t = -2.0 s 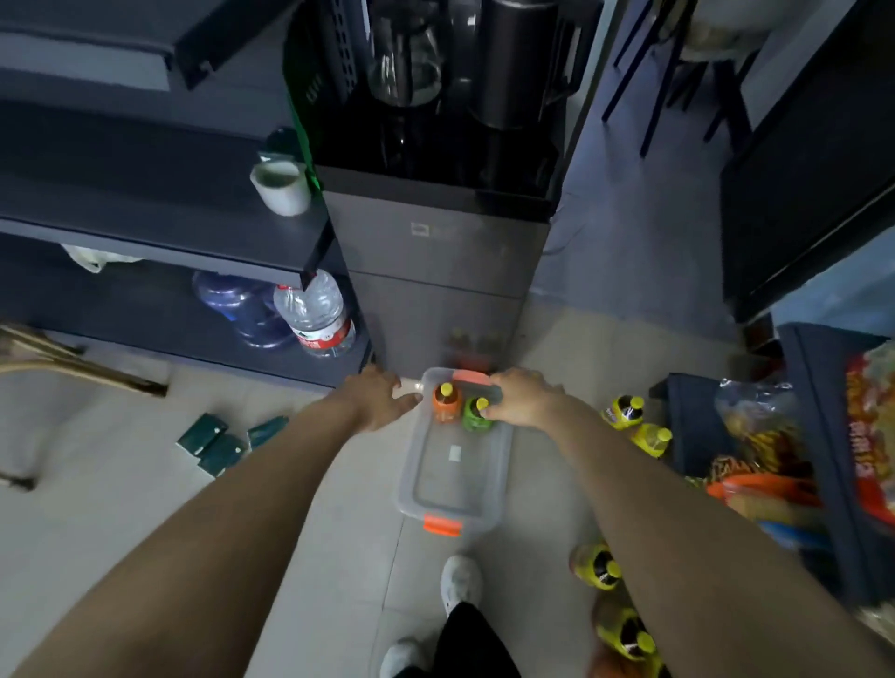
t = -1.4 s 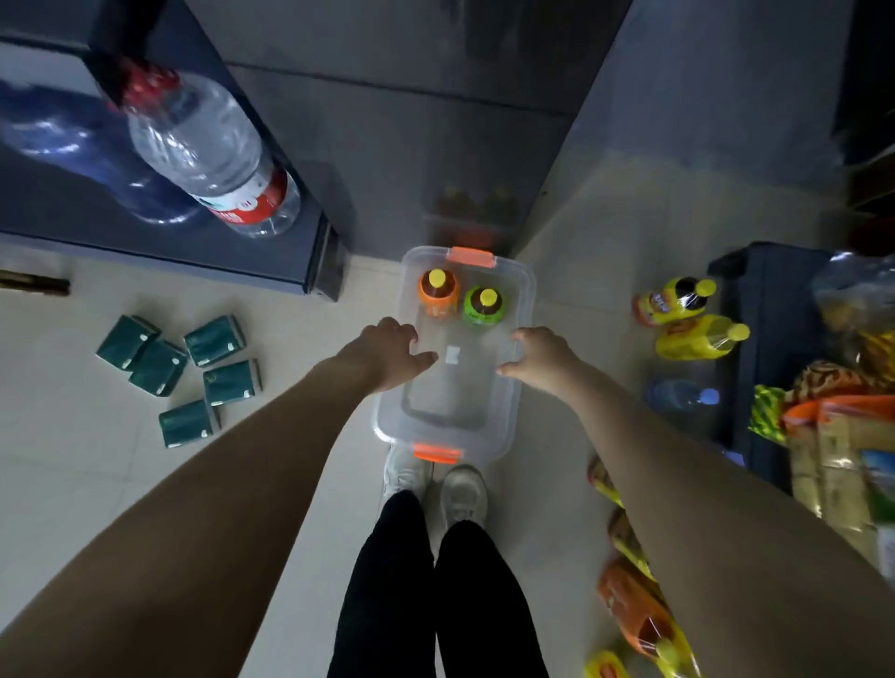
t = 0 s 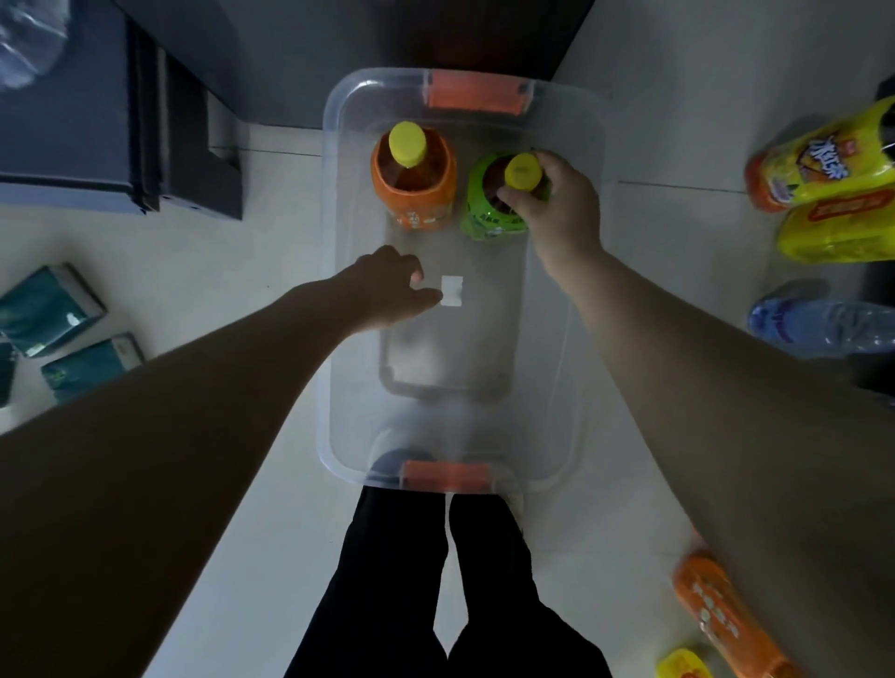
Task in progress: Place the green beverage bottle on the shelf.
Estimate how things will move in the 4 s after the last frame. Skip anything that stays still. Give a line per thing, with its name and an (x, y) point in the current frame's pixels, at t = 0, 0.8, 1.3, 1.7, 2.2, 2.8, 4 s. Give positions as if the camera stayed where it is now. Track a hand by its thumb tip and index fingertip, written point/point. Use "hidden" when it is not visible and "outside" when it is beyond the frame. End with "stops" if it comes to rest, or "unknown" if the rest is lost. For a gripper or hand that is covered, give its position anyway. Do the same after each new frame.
green tea bottle with yellow cap: (498, 196) (654, 162) hidden hidden hidden hidden hidden
left hand: (445, 287)/(423, 270) (492, 281)/(450, 239) unknown
right hand: (494, 187)/(516, 160) (711, 101)/(746, 48) unknown

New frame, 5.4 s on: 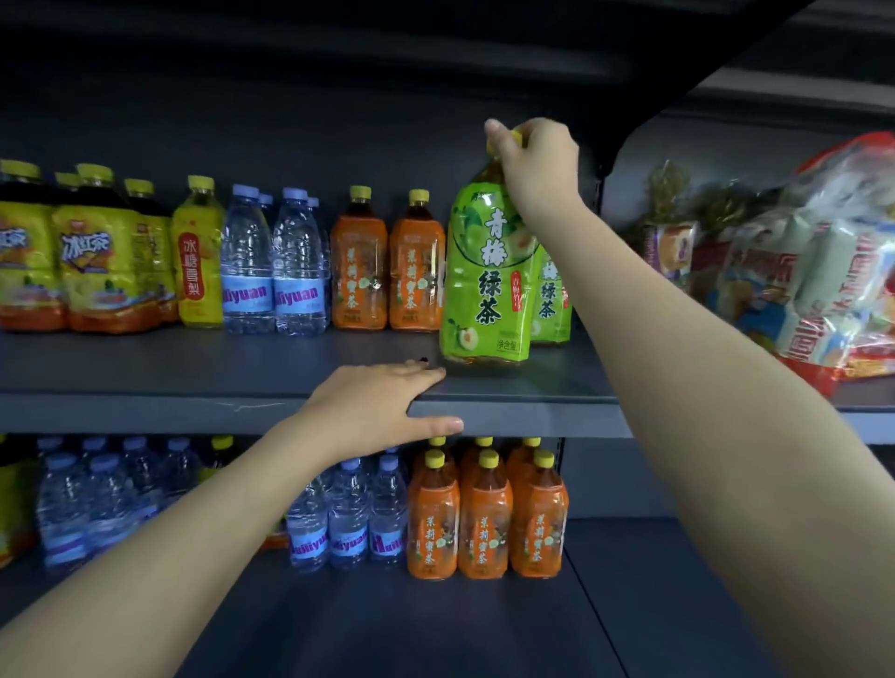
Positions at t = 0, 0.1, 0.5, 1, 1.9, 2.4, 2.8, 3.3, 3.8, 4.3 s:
green tea bottle with yellow cap: (491, 266) (486, 276) (483, 277) (483, 276) (471, 271) stops
left hand: (466, 421)/(456, 359) (465, 420)/(457, 359) (466, 421)/(460, 357) (465, 414)/(458, 360) (466, 412)/(460, 357) (465, 411)/(458, 357) (465, 412)/(455, 361) (454, 406)/(440, 370) (374, 454)/(342, 412) unknown
right hand: (489, 116)/(498, 152) (480, 141)/(494, 168) (465, 188)/(494, 193) (471, 286)/(523, 218) (461, 278)/(506, 237) (461, 279)/(509, 234) (478, 305)/(514, 263) (501, 364)/(529, 315) (493, 421)/(507, 378) outside/(284, 593)

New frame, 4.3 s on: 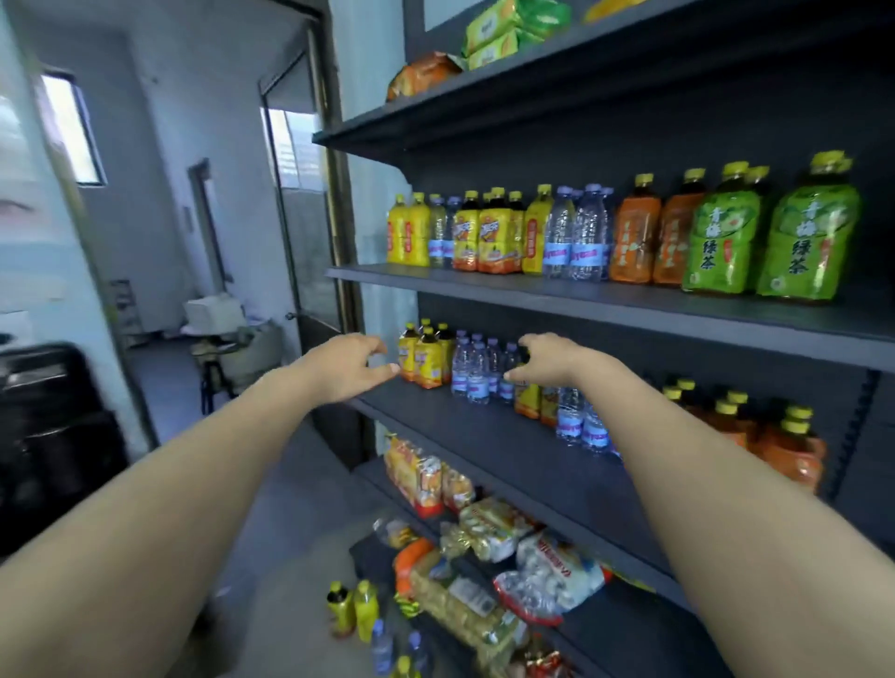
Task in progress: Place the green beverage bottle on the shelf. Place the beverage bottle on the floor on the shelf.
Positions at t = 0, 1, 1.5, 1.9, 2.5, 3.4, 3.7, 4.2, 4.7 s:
left hand: (397, 366)/(383, 350) outside (29, 619)/(2, 615) (29, 643)/(11, 643) outside outside outside outside outside
right hand: (502, 375)/(522, 342) (97, 562)/(136, 506) (127, 559)/(142, 528) (122, 595)/(133, 566) (137, 648)/(153, 625) outside outside outside outside

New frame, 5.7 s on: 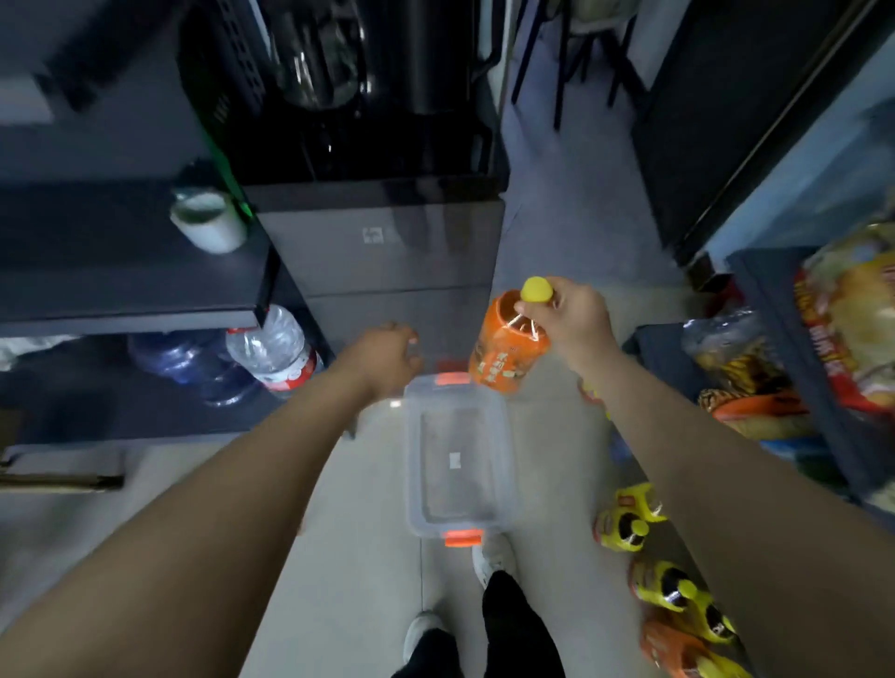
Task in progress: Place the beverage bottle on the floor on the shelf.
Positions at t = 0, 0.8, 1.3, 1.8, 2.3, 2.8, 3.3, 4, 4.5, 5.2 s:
orange tea bottle with yellow cap: (509, 340) outside hidden hidden hidden hidden hidden hidden hidden hidden
left hand: (417, 352)/(413, 333) (776, 145)/(690, 106) unknown

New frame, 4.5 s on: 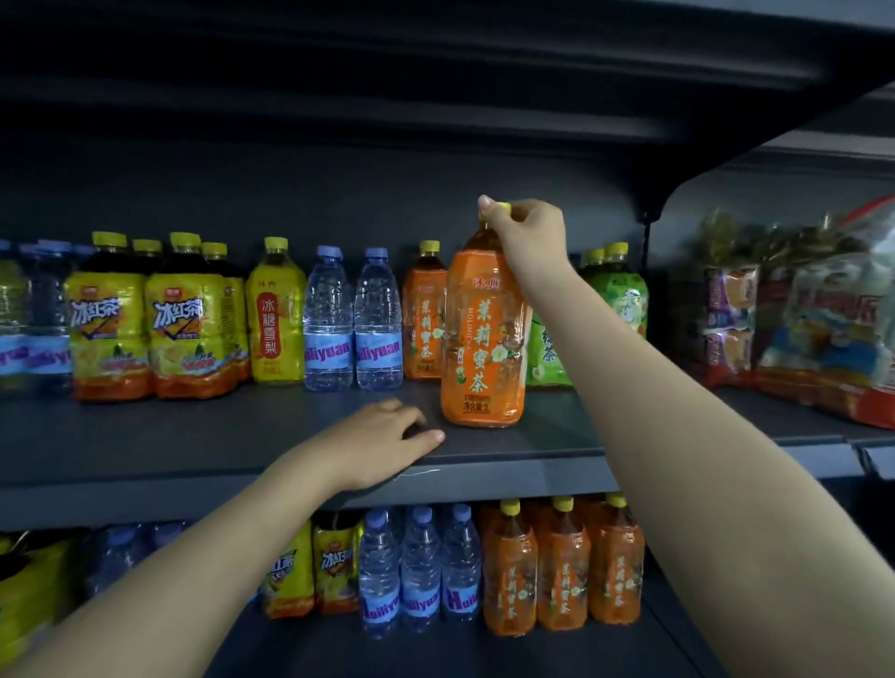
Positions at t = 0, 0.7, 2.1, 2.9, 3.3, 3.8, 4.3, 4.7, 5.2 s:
orange tea bottle with yellow cap: (485, 326) (476, 327) (435, 318) stops
left hand: (447, 427)/(433, 419) (445, 432)/(433, 419) (447, 434)/(432, 417) (447, 434)/(430, 419) (431, 429)/(411, 428) (390, 460)/(373, 454) outside/(443, 657) outside unknown
right hand: (478, 194)/(487, 218) (459, 270)/(489, 240) (413, 301)/(456, 264) (419, 311)/(465, 269) (448, 386)/(464, 354) (482, 448)/(504, 397) (607, 651)/(568, 558) outside outside

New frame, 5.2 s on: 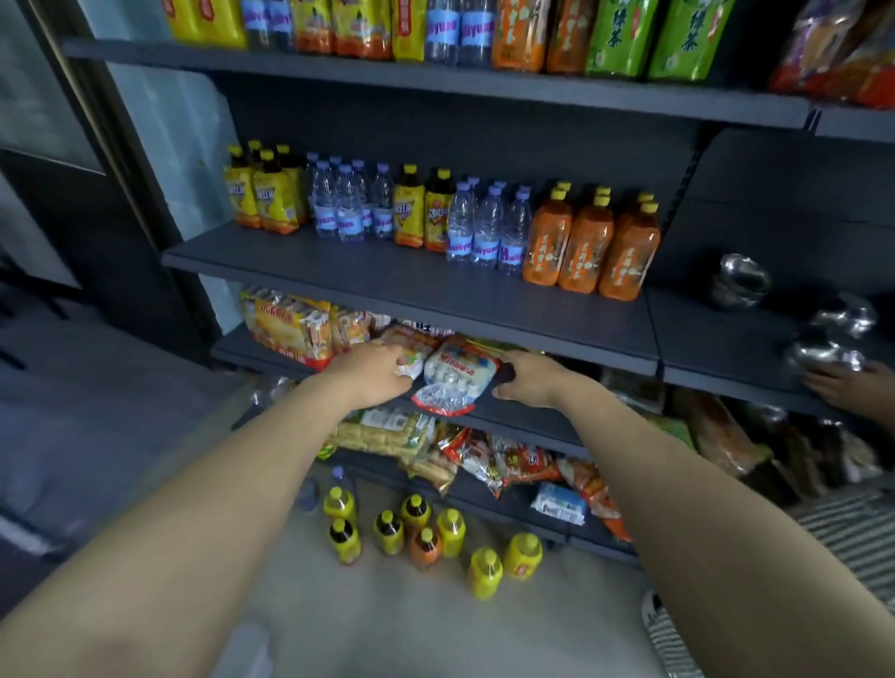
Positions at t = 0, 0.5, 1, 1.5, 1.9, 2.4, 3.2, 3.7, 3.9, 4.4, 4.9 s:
yellow pear drink bottle with red label: (485, 572) (485, 572) (485, 572) (485, 572) (485, 572) (484, 568) (490, 540) (487, 449) (480, 412) (490, 318) (494, 232)
left hand: (410, 374)/(403, 357) (479, 478)/(469, 467) (484, 530)/(476, 523) (458, 563)/(454, 560) (456, 573)/(451, 570) (448, 583)/(442, 585) (438, 552)/(433, 545) (416, 441)/(411, 434) (400, 392)/(396, 378) (381, 308)/(376, 303) (387, 247)/(379, 243)
right hand: (489, 390)/(499, 357) (538, 503)/(543, 482) (544, 553)/(545, 533) (508, 579)/(514, 567) (494, 574)/(504, 566) (483, 566)/(488, 552) (492, 531)/(497, 519) (493, 426)/(497, 417) (491, 380)/(496, 366) (503, 231)/(518, 218) (511, 103)/(510, 103)

